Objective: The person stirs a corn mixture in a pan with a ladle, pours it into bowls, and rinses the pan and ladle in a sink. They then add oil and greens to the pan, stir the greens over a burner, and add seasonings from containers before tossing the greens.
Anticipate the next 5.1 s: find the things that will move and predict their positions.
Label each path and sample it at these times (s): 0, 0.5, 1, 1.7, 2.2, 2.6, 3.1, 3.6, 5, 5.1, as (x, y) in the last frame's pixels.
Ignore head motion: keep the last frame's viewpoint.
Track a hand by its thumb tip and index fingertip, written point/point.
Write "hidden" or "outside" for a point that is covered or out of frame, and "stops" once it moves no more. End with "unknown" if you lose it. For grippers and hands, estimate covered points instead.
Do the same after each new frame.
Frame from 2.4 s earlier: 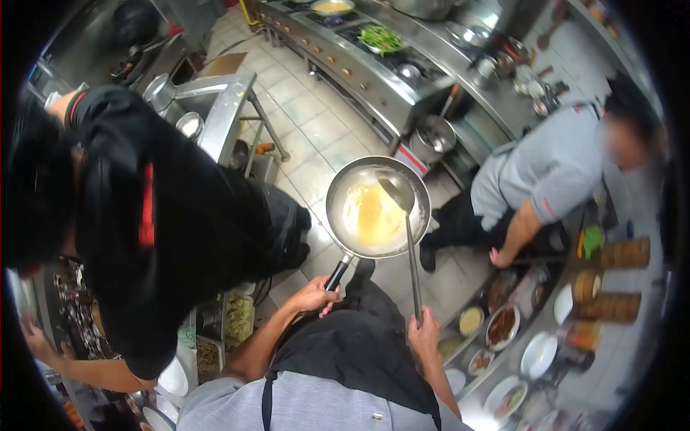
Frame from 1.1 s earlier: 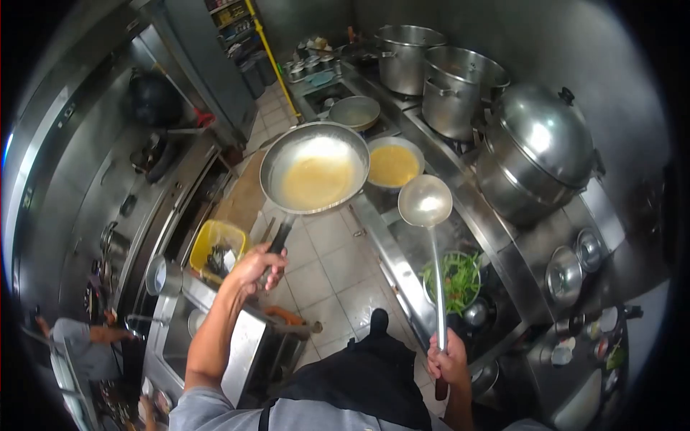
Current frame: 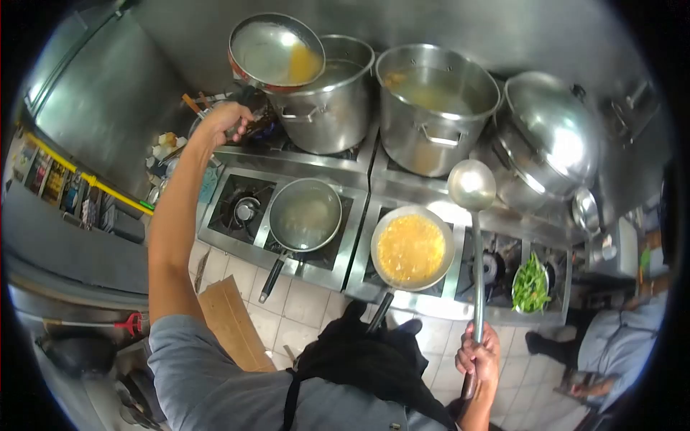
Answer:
steel frying pan with red underside: (276, 53) (296, 46) (260, 53) (224, 207) (230, 201) (230, 201) (230, 201) (230, 201) hidden hidden
long steel ladle: (478, 253) (448, 312) (390, 349) (361, 374) (436, 348) (439, 286) (422, 299) (429, 285) (599, 382) (601, 382)
silver pan with black handle: (412, 248) (412, 248) (412, 248) (412, 248) (412, 248) (413, 250) (413, 249) (419, 255) (596, 345) (601, 349)
left hand: (249, 111)/(243, 116) (249, 110)/(244, 116) (225, 137)/(225, 129) (217, 257)/(216, 256) (358, 308)/(356, 295) (391, 305)/(384, 311) (387, 307)/(382, 310) (382, 315)/(376, 312) (572, 373)/(571, 369) (580, 372)/(579, 368)
right hand: (468, 343)/(470, 327) (418, 382)/(423, 373) (354, 400)/(361, 394) (317, 401)/(323, 402) (386, 389)/(391, 390) (428, 327)/(437, 326) (419, 351)/(425, 347) (425, 332)/(433, 324) (575, 408)/(575, 406) (581, 405)/(581, 403)

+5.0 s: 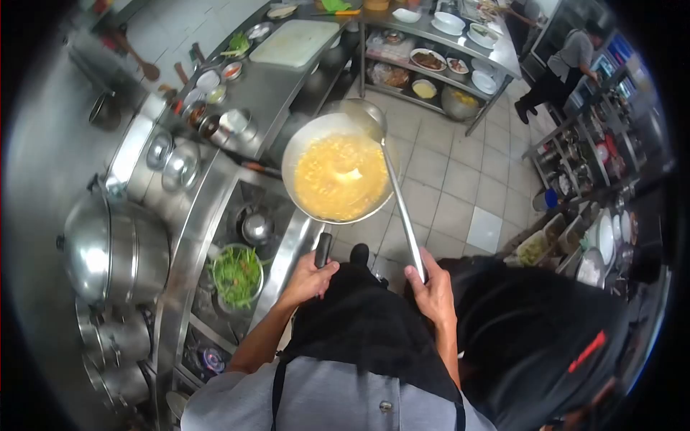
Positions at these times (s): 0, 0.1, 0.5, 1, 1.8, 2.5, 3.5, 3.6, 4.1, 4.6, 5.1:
long steel ladle: (396, 185) (413, 161) (455, 97) (460, 31) (480, 4) (479, 27) (473, 10) (473, 7) (479, 16) (479, 9) (467, 9)
silver pan with black handle: (340, 168) (362, 144) (422, 79) (426, 38) (428, 15) (432, 17) (435, 13) (435, 11) (427, 11) (430, 10) (436, 5)
left hand: (337, 262)/(329, 263) (355, 229)/(347, 231) (419, 126)/(411, 126) (439, 64)/(433, 67) (460, 33)/(457, 35) (471, 37)/(469, 39) (468, 33)/(466, 34) (467, 31)/(465, 31) (460, 29)/(458, 30) (461, 28)/(459, 29) (468, 24)/(466, 25)
right hand: (408, 271)/(414, 254) (427, 232)/(433, 217) (471, 123)/(468, 131) (491, 42)/(484, 47) (503, 9)/(499, 14) (498, 38)/(495, 40) (493, 13)/(490, 18) (494, 11)/(491, 16) (495, 24)/(491, 29) (500, 20)/(495, 24) (492, 20)/(489, 21)

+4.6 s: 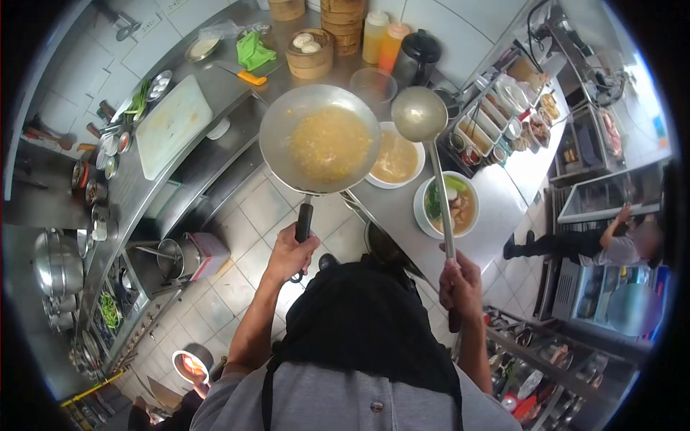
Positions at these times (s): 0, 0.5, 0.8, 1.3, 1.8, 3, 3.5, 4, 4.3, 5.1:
long steel ladle: (440, 183) (411, 168) (394, 213) (458, 197) (455, 203) (379, 311) (388, 340) (407, 354) (463, 262) (448, 189)
silver pan with black handle: (320, 140) (338, 134) (344, 140) (375, 182) (372, 256) (333, 333) (324, 331) (366, 317) (360, 246) (336, 244)
left hand: (317, 236)/(310, 237) (341, 235)/(334, 235) (352, 246)/(344, 245) (393, 284)/(382, 286) (389, 338)/(381, 340) (360, 372)/(355, 373) (356, 368)/(352, 370) (376, 370)/(371, 369) (380, 323)/(372, 324) (370, 326)/(365, 330)
right hand: (449, 256)/(440, 246) (443, 233)/(445, 223) (448, 244)/(425, 252) (518, 231)/(493, 239) (467, 239)/(459, 233) (427, 336)/(425, 318) (418, 356)/(410, 353) (461, 369)/(441, 373) (507, 292)/(484, 290) (471, 239)/(460, 230)

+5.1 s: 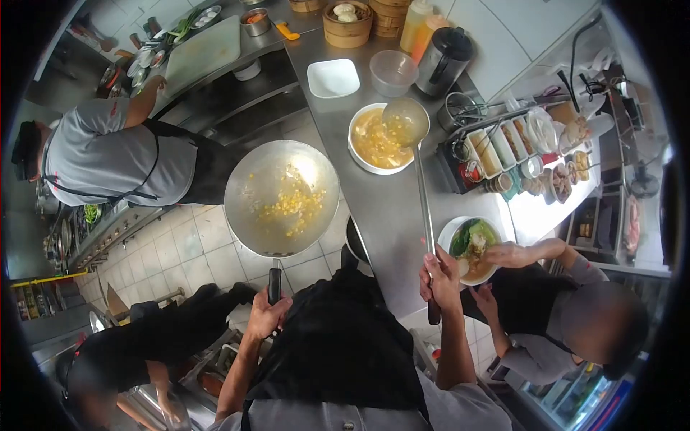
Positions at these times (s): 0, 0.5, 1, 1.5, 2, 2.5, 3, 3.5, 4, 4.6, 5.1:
long steel ladle: (424, 189) (417, 191) (293, 229) (179, 301) (79, 309) (69, 310) (70, 322) (83, 351) (114, 387) (130, 370) (136, 367)
silver pan with black handle: (281, 198) (286, 205) (257, 240) (176, 323) (122, 383) (132, 387) (144, 361) stops
left hand: (289, 298)/(283, 300) (294, 302)/(286, 306) (272, 326)/(269, 326) (202, 339)/(210, 344) (131, 383)/(137, 383) (133, 395)/(134, 395) (147, 376)/(151, 378) (128, 380)/(127, 386) (146, 401)/(149, 404) (138, 385)/(140, 386) (136, 380)/(136, 379)
right hand: (429, 252)/(423, 239) (418, 252)/(412, 243) (361, 289)/(356, 267) (203, 292)/(197, 287) (88, 303)/(95, 303) (70, 304)/(76, 302) (72, 324)/(76, 321) (77, 349)/(81, 347) (109, 381)/(113, 382) (127, 364)/(127, 361) (130, 359)/(132, 357)

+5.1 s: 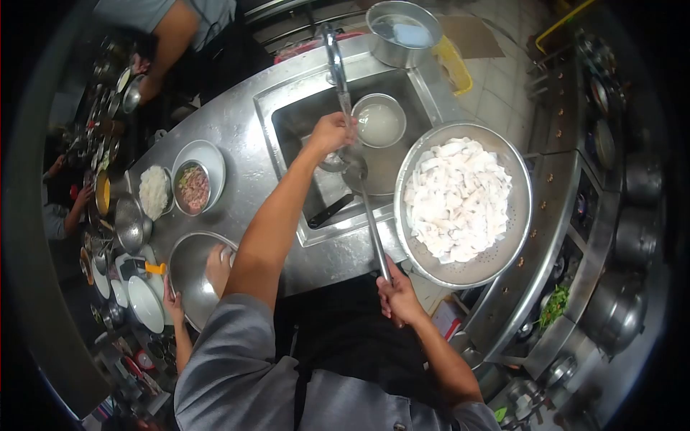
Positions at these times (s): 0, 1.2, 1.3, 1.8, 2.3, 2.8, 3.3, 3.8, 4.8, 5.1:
long steel ladle: (369, 215) (363, 208) (363, 200) (362, 208) (366, 227) (406, 298) (565, 292) (579, 211) (619, 219) (597, 217)
left hand: (351, 129)/(354, 120) (324, 143)/(324, 140) (322, 145)/(323, 143) (326, 134)/(321, 130) (338, 86)/(344, 94) (345, 81)/(340, 89) (335, 112)/(320, 126) (522, 114)/(497, 93) (589, 114)/(587, 109) (592, 122)/(590, 118)
right hand: (381, 284)/(386, 257) (372, 258)/(368, 255) (372, 251)/(367, 247) (388, 244)/(372, 242) (403, 305)/(400, 273) (457, 368)/(453, 336) (578, 371)/(587, 352) (571, 248)/(570, 245) (605, 193)/(604, 194) (582, 168)/(583, 167)

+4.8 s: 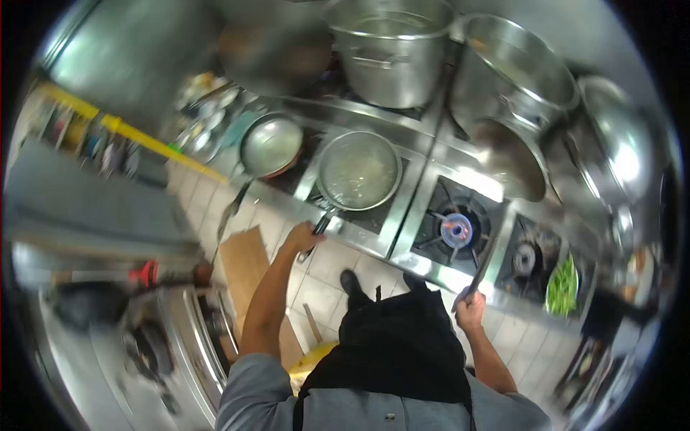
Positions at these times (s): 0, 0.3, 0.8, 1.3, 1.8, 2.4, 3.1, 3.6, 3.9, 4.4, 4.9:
long steel ladle: (498, 221) (491, 324) (410, 367) (411, 390) (459, 380) (469, 365) (471, 373) (366, 333) (287, 201) (276, 77) (242, 86)
gray pan with metal-tipped black handle: (359, 170) (362, 172) (403, 197) (460, 235) (469, 226) stops
steel bowl of leafy greens: (562, 288) (562, 288) (562, 288) (562, 288) (562, 288) (562, 288) (522, 285) (240, 199) (167, 213) (151, 195) (162, 157)
left hand: (321, 235)/(311, 224) (335, 241)/(328, 239) (357, 260)/(350, 256) (408, 292)/(401, 286) (431, 290)/(422, 286) (549, 307)/(543, 302) (493, 283)/(493, 278) (224, 223)/(225, 219) (166, 238)/(166, 227) (154, 223)/(153, 213) (159, 179)/(163, 171)
right hand: (461, 292)/(462, 292) (425, 350)/(425, 352) (363, 379)/(360, 379) (372, 401)/(367, 398) (428, 403)/(424, 402) (444, 386)/(441, 385) (437, 394)/(436, 397) (377, 385)/(381, 376) (307, 293)/(304, 283) (279, 107)/(283, 111) (240, 110)/(241, 112)

